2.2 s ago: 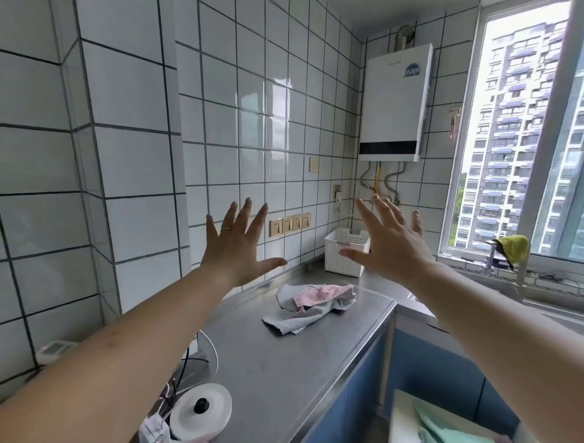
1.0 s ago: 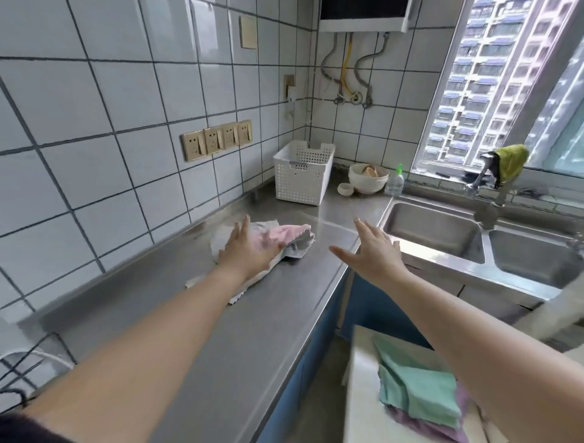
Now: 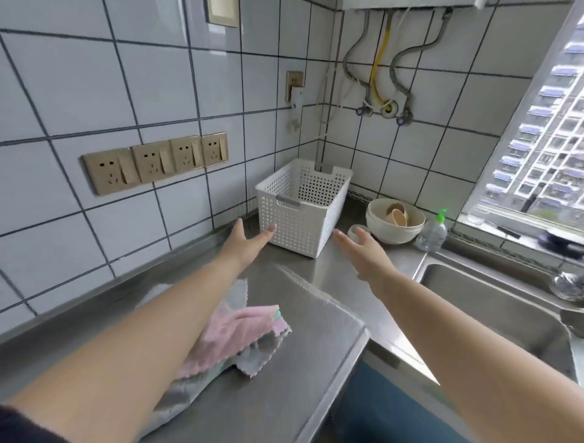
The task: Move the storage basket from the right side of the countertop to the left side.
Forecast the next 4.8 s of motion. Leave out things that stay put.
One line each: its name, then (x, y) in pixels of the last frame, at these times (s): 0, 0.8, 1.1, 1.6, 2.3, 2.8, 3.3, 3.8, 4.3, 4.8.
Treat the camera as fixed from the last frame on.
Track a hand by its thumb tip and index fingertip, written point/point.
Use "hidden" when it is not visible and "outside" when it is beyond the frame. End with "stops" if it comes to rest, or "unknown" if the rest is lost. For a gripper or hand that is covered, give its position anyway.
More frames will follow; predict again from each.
white perforated storage basket: (304, 206) (302, 201) (302, 202) (300, 207) (194, 311) outside outside outside outside outside
left hand: (275, 220)/(239, 215) (274, 181)/(257, 184) (271, 188)/(266, 188) (266, 199)/(260, 196) (106, 351)/(66, 331) outside outside outside outside outside
right hand: (333, 226)/(354, 223) (322, 196)/(331, 201) (325, 208)/(323, 201) (335, 218)/(328, 201) (287, 324)/(263, 295) outside outside outside outside outside

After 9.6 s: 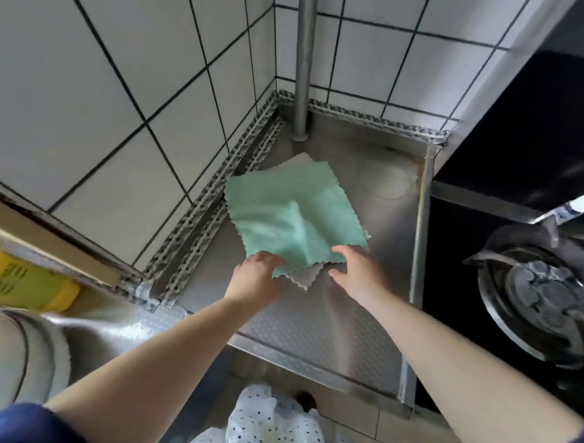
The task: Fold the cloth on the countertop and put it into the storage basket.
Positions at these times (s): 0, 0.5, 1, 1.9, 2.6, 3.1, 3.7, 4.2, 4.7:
green and pink cloth: (294, 216) (294, 214) (292, 203) (327, 169) (317, 328) (316, 321) stops
left hand: (283, 275)/(284, 255) (275, 269)/(276, 261) (254, 210)/(268, 197) (237, 116)/(235, 113) (240, 310)/(239, 305) (245, 281)/(243, 277) (247, 273)/(239, 267) (303, 334)/(300, 309) (292, 343)/(287, 313)
right hand: (331, 268)/(333, 246) (320, 258)/(320, 240) (350, 227)/(346, 225) (434, 138)/(428, 131) (391, 328)/(389, 324) (385, 294)/(382, 294) (386, 288)/(386, 284) (312, 337)/(311, 306) (343, 329)/(339, 310)

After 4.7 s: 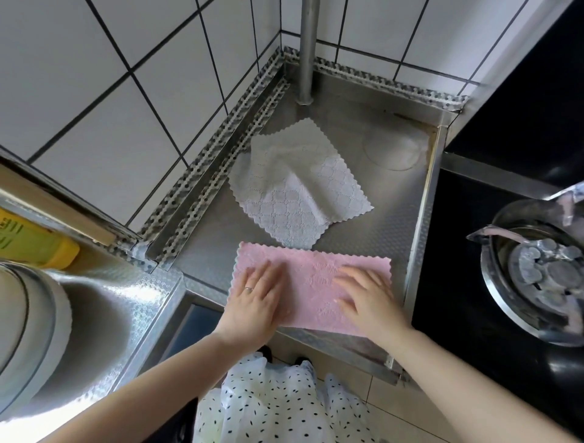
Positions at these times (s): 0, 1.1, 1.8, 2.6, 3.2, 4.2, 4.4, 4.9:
green and pink cloth: (311, 288) (341, 282) (348, 296) (355, 277) (349, 259) (350, 256) (348, 260) (341, 266)
left hand: (286, 311)/(282, 283) (286, 281)/(301, 277) (299, 334)/(321, 309) (316, 270)/(308, 281) (311, 243)/(308, 253) (334, 265)/(337, 243) (312, 248)/(313, 226) (311, 237)/(311, 222)
right hand: (337, 300)/(334, 281) (365, 266)/(377, 267) (368, 352)/(353, 320) (376, 285)/(387, 305) (376, 252)/(382, 270) (345, 272)/(352, 243) (369, 270)/(379, 248) (368, 267)/(380, 255)

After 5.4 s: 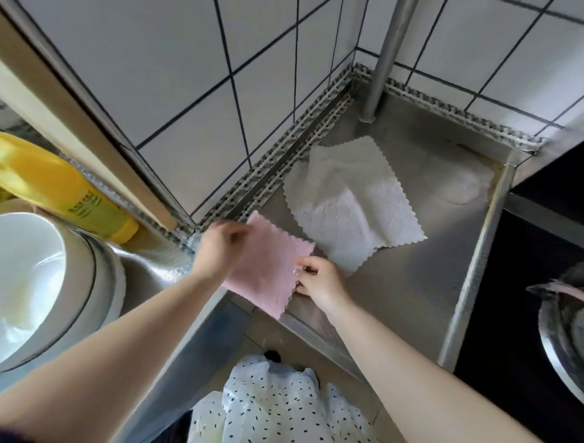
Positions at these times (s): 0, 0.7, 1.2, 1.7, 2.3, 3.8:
green and pink cloth: (267, 264) (258, 265) (279, 249) stops
grey and purple cloth: (351, 201) (351, 201) (343, 191) (348, 190) (390, 171) (384, 252)
left hand: (242, 234)/(252, 229) (259, 243)/(272, 229) (350, 264)/(349, 249) (338, 217)/(342, 218) (367, 126)/(372, 123) (343, 208)/(339, 194)
right hand: (298, 273)/(292, 261) (348, 247)/(342, 241) (386, 251)/(388, 242) (386, 251)/(395, 248) (497, 171)/(495, 167) (465, 258)/(464, 261)

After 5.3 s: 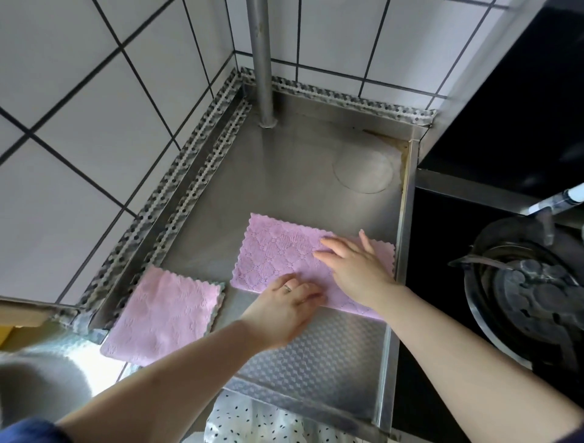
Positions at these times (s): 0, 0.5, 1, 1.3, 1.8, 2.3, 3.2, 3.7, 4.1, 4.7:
grey and purple cloth: (310, 265) (307, 283) (303, 299) (301, 296) (303, 256) (308, 248) (308, 251) (305, 252) (262, 266) (163, 321)
left hand: (309, 316)/(322, 300) (261, 300)/(273, 300) (252, 336)/(262, 327) (254, 338)/(265, 326) (274, 251)/(269, 253) (278, 233)/(273, 236) (296, 247)/(294, 217) (269, 247)/(279, 242) (227, 246)/(239, 228) (101, 305)/(127, 269)
right hand: (338, 264)/(313, 248) (342, 276)/(317, 260) (341, 370)/(331, 352) (332, 342)/(328, 340) (340, 256)/(344, 246) (348, 249)/(335, 231) (314, 259)/(323, 236) (331, 249)/(332, 245) (290, 270)/(296, 255) (193, 319)/(202, 299)

